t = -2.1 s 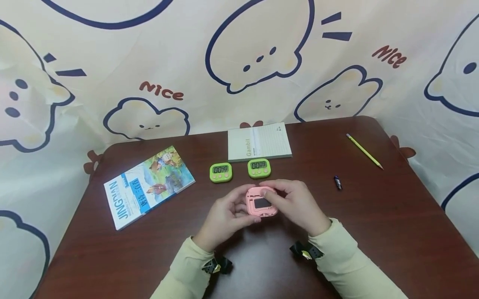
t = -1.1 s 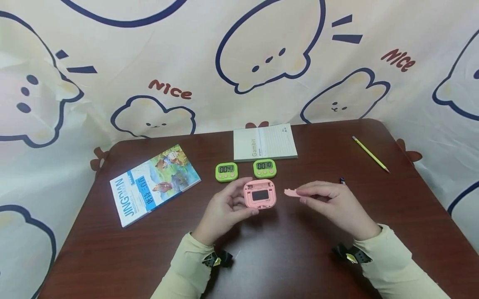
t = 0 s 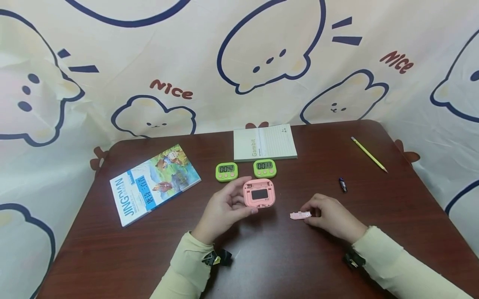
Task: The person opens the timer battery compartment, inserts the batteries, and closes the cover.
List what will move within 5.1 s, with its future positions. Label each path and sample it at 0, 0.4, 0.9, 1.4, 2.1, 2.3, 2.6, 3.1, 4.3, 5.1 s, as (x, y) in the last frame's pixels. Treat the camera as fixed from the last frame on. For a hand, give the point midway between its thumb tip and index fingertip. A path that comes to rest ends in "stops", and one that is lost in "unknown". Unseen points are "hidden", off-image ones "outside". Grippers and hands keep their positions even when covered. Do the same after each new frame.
small dark battery: (343, 184) (343, 184) (343, 184) (342, 184) (342, 183) (341, 184) (337, 181) (319, 179) (288, 186) hidden
right hand: (299, 217) (299, 216) (305, 209) (325, 190) (337, 183) (338, 186) (334, 182) (318, 180) (285, 175) (255, 195)

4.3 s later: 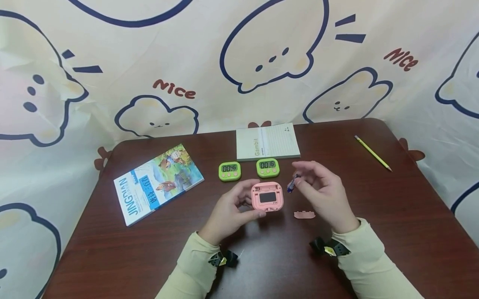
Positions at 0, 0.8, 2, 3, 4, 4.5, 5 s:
pink battery cover: (305, 214) (305, 214) (305, 214) (305, 214) (305, 214) (304, 214) (297, 206)
small dark battery: (292, 184) hidden (268, 190) stops
right hand: (289, 174) (258, 194) (274, 188) (272, 191) (283, 188) (297, 218) (291, 208)

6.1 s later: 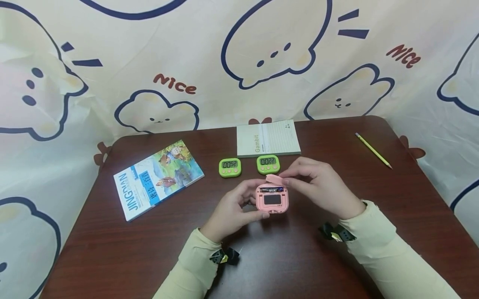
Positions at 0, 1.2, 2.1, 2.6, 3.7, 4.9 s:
pink battery cover: (275, 179) (268, 181) (268, 185) (268, 183) (268, 191) hidden
left hand: (263, 198) (259, 194) (260, 198) (260, 195) (258, 195) (254, 188)
right hand: (277, 181) (267, 192) (267, 198) (267, 196) (269, 194) (271, 189)

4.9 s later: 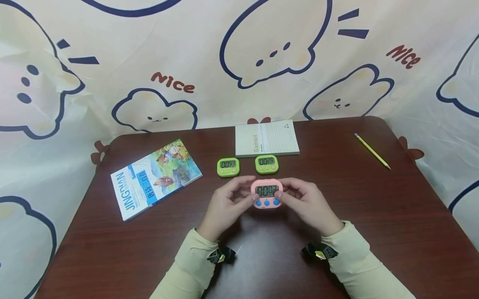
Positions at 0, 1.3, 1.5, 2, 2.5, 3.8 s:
pink digital timer: (266, 194) (266, 189) (271, 191) (284, 186) (294, 177) (310, 161)
left hand: (253, 188) (256, 191) (260, 192) (272, 187) (284, 180) (298, 162)
right hand: (269, 190) (268, 191) (272, 193) (285, 188) (297, 179) (312, 163)

